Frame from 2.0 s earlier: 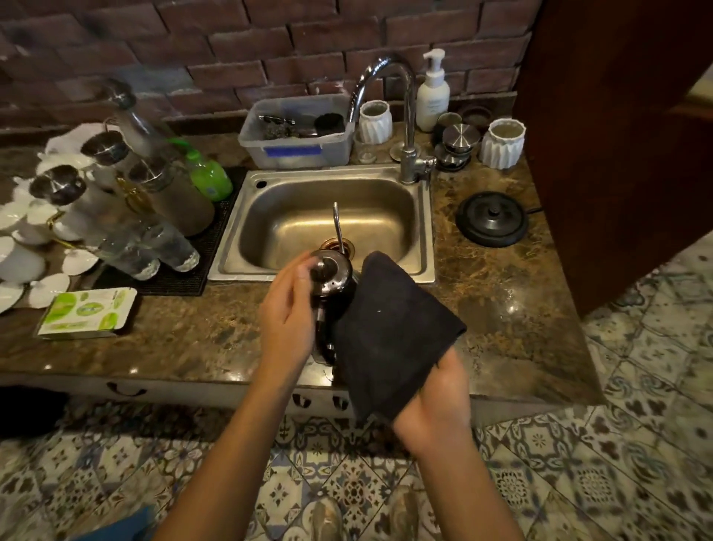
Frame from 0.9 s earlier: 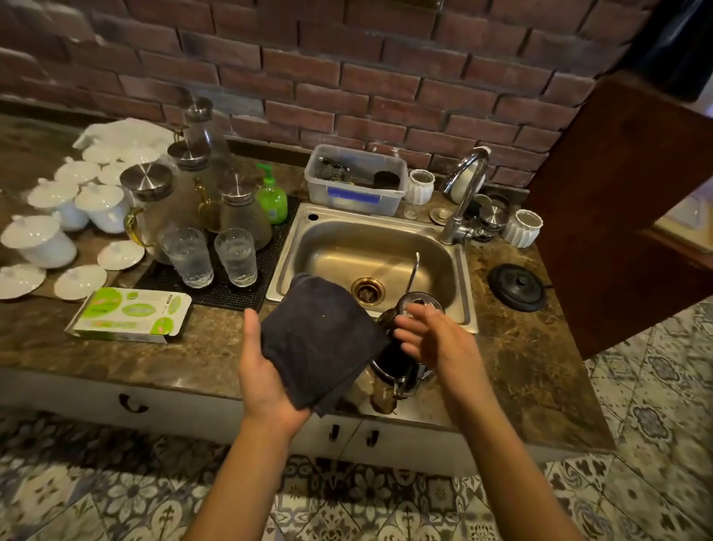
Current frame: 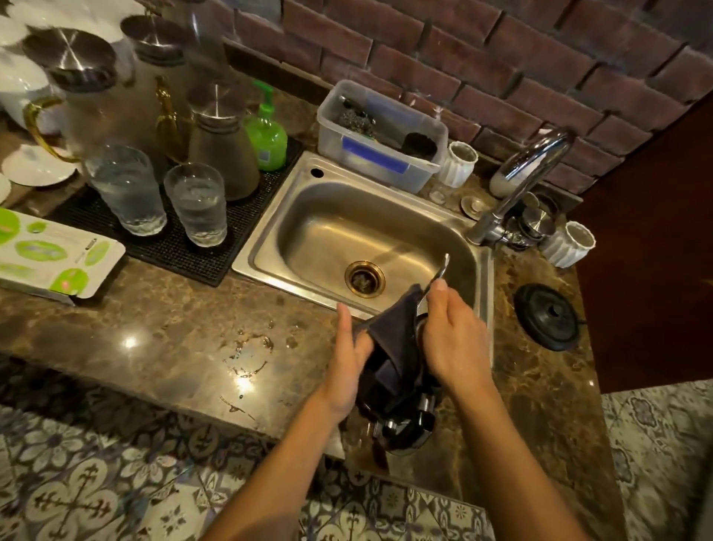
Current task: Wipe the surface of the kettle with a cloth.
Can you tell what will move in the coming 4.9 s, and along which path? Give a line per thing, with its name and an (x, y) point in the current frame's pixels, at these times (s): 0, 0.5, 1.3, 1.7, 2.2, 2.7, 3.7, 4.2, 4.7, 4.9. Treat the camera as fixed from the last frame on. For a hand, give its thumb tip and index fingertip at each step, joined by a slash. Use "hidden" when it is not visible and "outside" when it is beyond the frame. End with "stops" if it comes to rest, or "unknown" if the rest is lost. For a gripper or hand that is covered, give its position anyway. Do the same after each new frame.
black gooseneck kettle: (408, 385) (399, 371) (407, 375) (408, 370) (397, 369) (411, 373) (412, 364) (410, 377) (415, 363) (414, 380)
dark gray cloth: (392, 348) (390, 356) (401, 363) (388, 349) (405, 332) (391, 349) (384, 364) (417, 332) (389, 352) (425, 335)
left hand: (350, 303)/(388, 312) (395, 336)/(407, 314) (406, 315)/(421, 302) (387, 341)/(392, 317) (417, 303)/(426, 324) (387, 354)/(384, 325) (405, 391)/(383, 342) (411, 322)/(422, 312) (391, 356)/(386, 313) (421, 330)/(430, 305)
right hand: (442, 279)/(421, 300) (448, 279)/(421, 293) (449, 278)/(428, 288) (452, 280)/(425, 287) (457, 280)/(433, 293) (458, 280)/(427, 299) (469, 284)/(451, 279) (462, 283)/(441, 285) (468, 285)/(448, 280) (477, 286)/(446, 280)

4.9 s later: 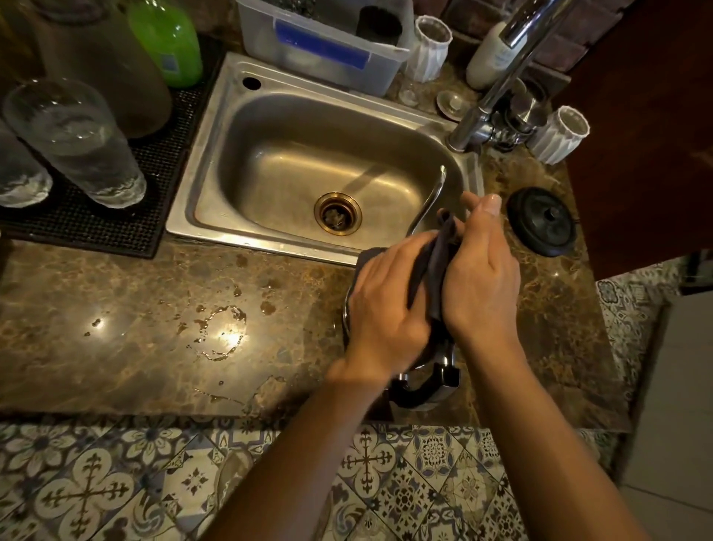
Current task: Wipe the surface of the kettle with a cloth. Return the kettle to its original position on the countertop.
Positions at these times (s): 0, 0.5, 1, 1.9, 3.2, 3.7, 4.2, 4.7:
black gooseneck kettle: (423, 329) (410, 311) (393, 319) (448, 304) stops
dark gray cloth: (429, 273) (370, 318) (315, 345) (331, 409) (565, 319) (530, 348) stops
left hand: (424, 268)/(430, 235) (371, 318)/(352, 306) (293, 293)/(312, 288) (282, 281)/(404, 351) (570, 322)/(567, 268) (534, 351)/(537, 327) (520, 360)/(527, 349) (517, 376)/(513, 355)
right hand: (496, 200)/(449, 199) (481, 200)/(451, 201) (457, 203)/(452, 199) (441, 383)/(414, 399) (624, 313)/(609, 297) (567, 356)/(567, 354) (568, 359)/(570, 348) (511, 359)/(484, 357)

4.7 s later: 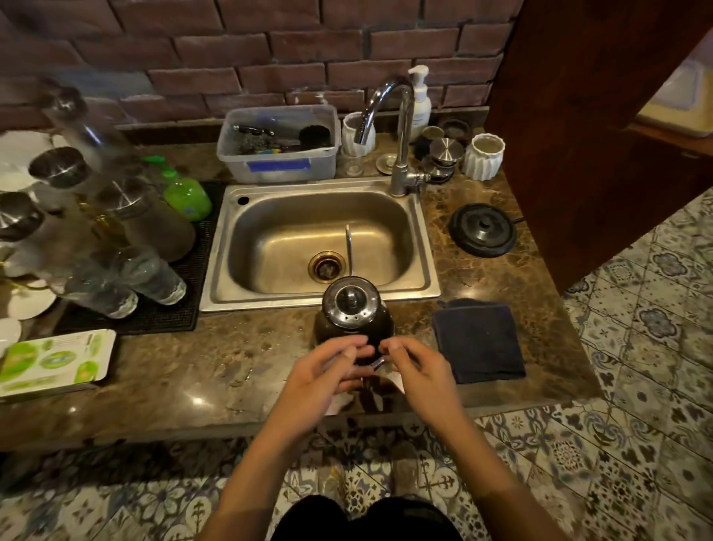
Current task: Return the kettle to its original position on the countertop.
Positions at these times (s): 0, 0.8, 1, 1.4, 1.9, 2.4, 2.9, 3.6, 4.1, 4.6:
black gooseneck kettle: (353, 318) (340, 324) (343, 322) (352, 320) (394, 295) (484, 259) (543, 213) (517, 197) (508, 193) (505, 197)
left hand: (352, 347)/(367, 337) (297, 329)/(315, 328) (293, 331)/(313, 335) (296, 328)/(318, 334) (339, 312)/(354, 312) (417, 286)/(429, 286) (483, 248)/(480, 239) (477, 234)/(480, 217) (475, 225)/(472, 215) (472, 229)/(472, 216)
right hand: (391, 342)/(377, 345) (352, 336)/(337, 368) (353, 336)/(340, 367) (366, 335)/(356, 370) (420, 310)/(405, 353) (527, 267)/(507, 311) (595, 211)/(587, 245) (550, 200)/(536, 230) (538, 192)/(526, 220) (533, 196)/(519, 225)

